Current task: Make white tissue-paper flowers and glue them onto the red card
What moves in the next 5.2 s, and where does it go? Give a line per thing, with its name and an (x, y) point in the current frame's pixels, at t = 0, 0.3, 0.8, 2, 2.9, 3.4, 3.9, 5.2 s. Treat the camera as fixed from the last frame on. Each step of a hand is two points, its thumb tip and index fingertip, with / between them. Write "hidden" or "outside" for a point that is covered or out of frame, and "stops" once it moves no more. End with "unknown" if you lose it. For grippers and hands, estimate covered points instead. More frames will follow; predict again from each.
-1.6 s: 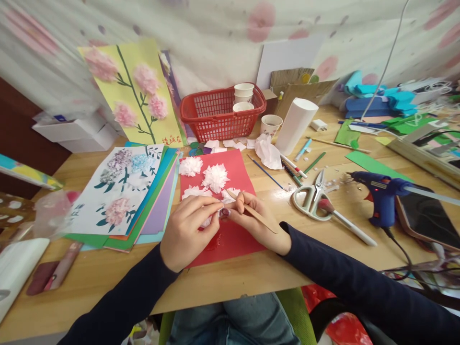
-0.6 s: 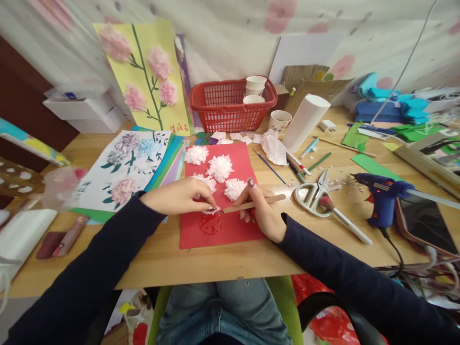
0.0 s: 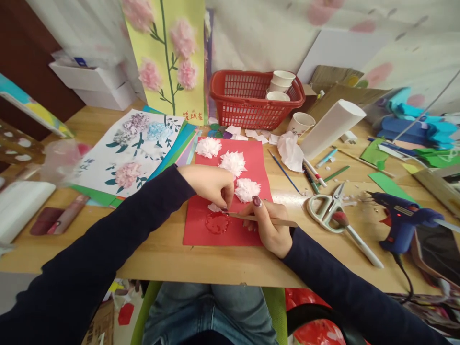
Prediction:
wooden craft stick: (262, 219) (259, 219) (259, 219) (270, 212) (270, 208) (268, 209) (266, 209) (274, 202)
small white tissue petal: hidden hidden hidden hidden hidden hidden (130, 149) (246, 189)
left hand: (223, 206)/(224, 216) (222, 203)/(226, 213) (223, 204)/(228, 213) (138, 113)/(152, 114) unknown
right hand: (254, 199)/(237, 219) (250, 200)/(238, 220) (247, 201)/(236, 218) (270, 187)/(250, 210) (269, 184)/(254, 208) (263, 186)/(251, 210) (263, 184)/(249, 208) (255, 192)/(246, 200)

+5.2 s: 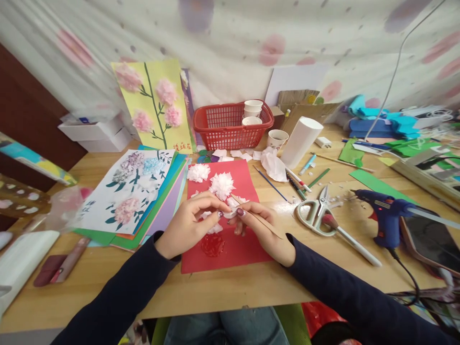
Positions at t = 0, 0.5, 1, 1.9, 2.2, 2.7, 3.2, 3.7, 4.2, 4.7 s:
wooden craft stick: (257, 217) (257, 218) (257, 217) (252, 227) (253, 229) (244, 228) (240, 235) (239, 236) (239, 237) (240, 228)
small white tissue petal: (230, 208) (232, 214) (227, 211) (228, 217) (223, 220) (200, 230) (209, 229) stops
left hand: (219, 213)/(230, 215) (221, 214)/(229, 223) (230, 215)/(226, 206) (221, 216)/(229, 205) (216, 212)/(220, 203) (193, 227)/(196, 207) (204, 229)/(214, 207) (203, 228)/(216, 207) (202, 226)/(215, 208) (191, 223)/(207, 208)
right hand: (238, 210)/(233, 218) (236, 212)/(235, 222) (239, 212)/(234, 219) (233, 227)/(228, 227) (233, 225)/(225, 225) (240, 209)/(224, 224) (220, 227)/(229, 240) (219, 228)/(228, 240) (218, 228)/(228, 241) (225, 214)/(229, 230)

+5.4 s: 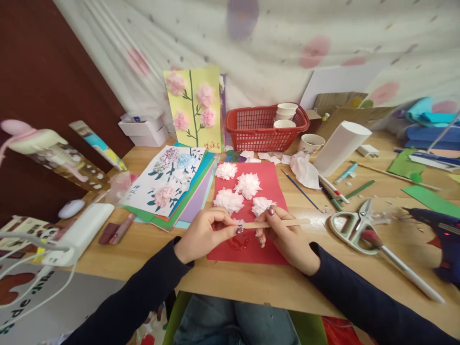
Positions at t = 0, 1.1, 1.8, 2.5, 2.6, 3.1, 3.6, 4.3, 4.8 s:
wooden craft stick: (270, 224) (295, 214) (285, 227) (285, 235) (285, 236) (282, 235) (292, 233) stops
small white tissue petal: hidden hidden (255, 212) (258, 231) (258, 230) (254, 220) (257, 213) (258, 224) (254, 221)
left hand: (240, 227)/(235, 235) (185, 191)/(185, 187) (251, 218)/(254, 222) (253, 226)/(254, 232) (253, 224)/(254, 222) (248, 219)/(246, 199) (250, 212)/(253, 207) (255, 224)/(254, 229) (254, 220)/(252, 214)
right hand: (267, 209)/(259, 225) (287, 194)/(270, 201) (262, 214)/(255, 225) (259, 234)/(255, 243) (259, 232)/(254, 243) (258, 222)/(259, 239) (265, 219)/(255, 230) (260, 224)/(258, 234) (259, 224)/(253, 230)

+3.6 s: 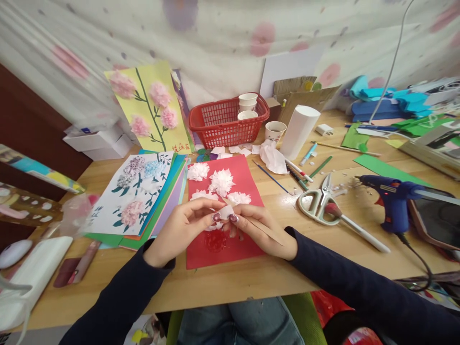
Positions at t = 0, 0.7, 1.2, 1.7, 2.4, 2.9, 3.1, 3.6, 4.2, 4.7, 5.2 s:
wooden craft stick: (259, 225) (259, 226) (258, 226) (276, 217) (262, 222) (256, 227) (253, 227) (250, 226) (249, 226) (248, 225) (249, 221)
small white tissue petal: (226, 212) (227, 224) (224, 220) (222, 217) (218, 217) (221, 226) stops
left hand: (218, 213)/(222, 206) (224, 224)/(224, 229) (223, 220)/(223, 214) (222, 217)/(220, 220) (214, 215)/(220, 217) (218, 223)/(223, 228) (217, 223)/(222, 228) (217, 222)/(222, 229) (216, 221)/(222, 230) stops
right hand: (232, 217)/(226, 230) (227, 224)/(230, 233) (228, 223)/(225, 230) (272, 188)/(236, 209) (248, 200)/(232, 232) (238, 211)/(232, 237) (236, 209)/(232, 237) (232, 212)/(228, 238) (230, 211)/(228, 236) (228, 210)/(228, 236) (226, 207)/(228, 234)

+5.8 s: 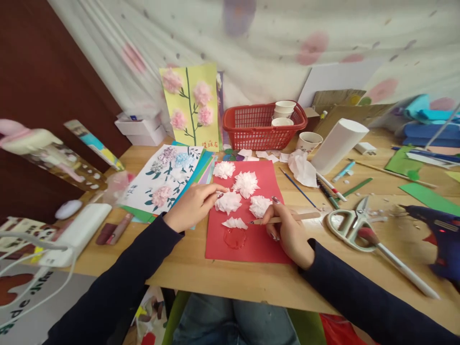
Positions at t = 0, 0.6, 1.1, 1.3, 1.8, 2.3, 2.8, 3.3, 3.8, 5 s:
wooden craft stick: (286, 218) (287, 216) (292, 215) (292, 215) (283, 215) (291, 218) (292, 222) (294, 221) stops
small white tissue petal: hidden hidden hidden (181, 175) (244, 202) (256, 206) (255, 203) (259, 212) stops
left hand: (217, 195)/(226, 195) (190, 180)/(186, 179) (184, 179)/(185, 183) (181, 175)/(183, 177) (238, 194)/(237, 201) (247, 206)/(253, 194) (247, 207)/(249, 210) (252, 215)/(252, 218) (249, 213)/(249, 214) (253, 215)/(255, 210)
right hand: (274, 199)/(264, 224) (274, 199)/(265, 221) (274, 198)/(267, 218) (272, 199)/(263, 214) (271, 203)/(257, 205) (265, 208)/(261, 211) (266, 214)/(259, 208) (267, 216)/(265, 215) (268, 213)/(275, 218) (270, 212)/(279, 220)

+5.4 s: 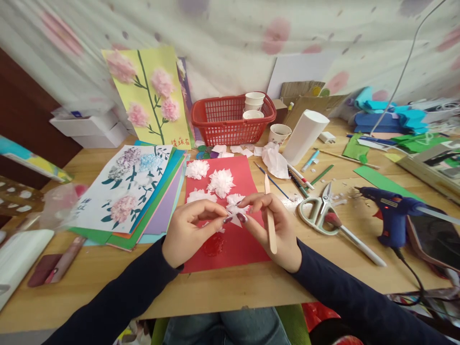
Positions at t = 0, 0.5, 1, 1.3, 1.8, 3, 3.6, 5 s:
wooden craft stick: (270, 213) (261, 218) (263, 214) (263, 212) (258, 216) (254, 228) (240, 237) (243, 219)
small white tissue petal: (236, 213) (231, 211) (235, 210) (235, 210) (228, 212) (203, 229) stops
left hand: (223, 218)/(225, 218) (222, 213)/(219, 198) (225, 218)/(225, 199) (224, 221)/(228, 203) (220, 210)/(227, 212) (194, 227)/(198, 213) (200, 228)/(200, 214) (186, 215)/(187, 206)
right hand: (243, 215)/(254, 216) (236, 219)/(250, 221) (240, 215)/(251, 216) (238, 216)/(254, 215) (233, 218)/(248, 220) (253, 210)/(228, 230) (223, 227)/(223, 246) (234, 203)/(228, 222)

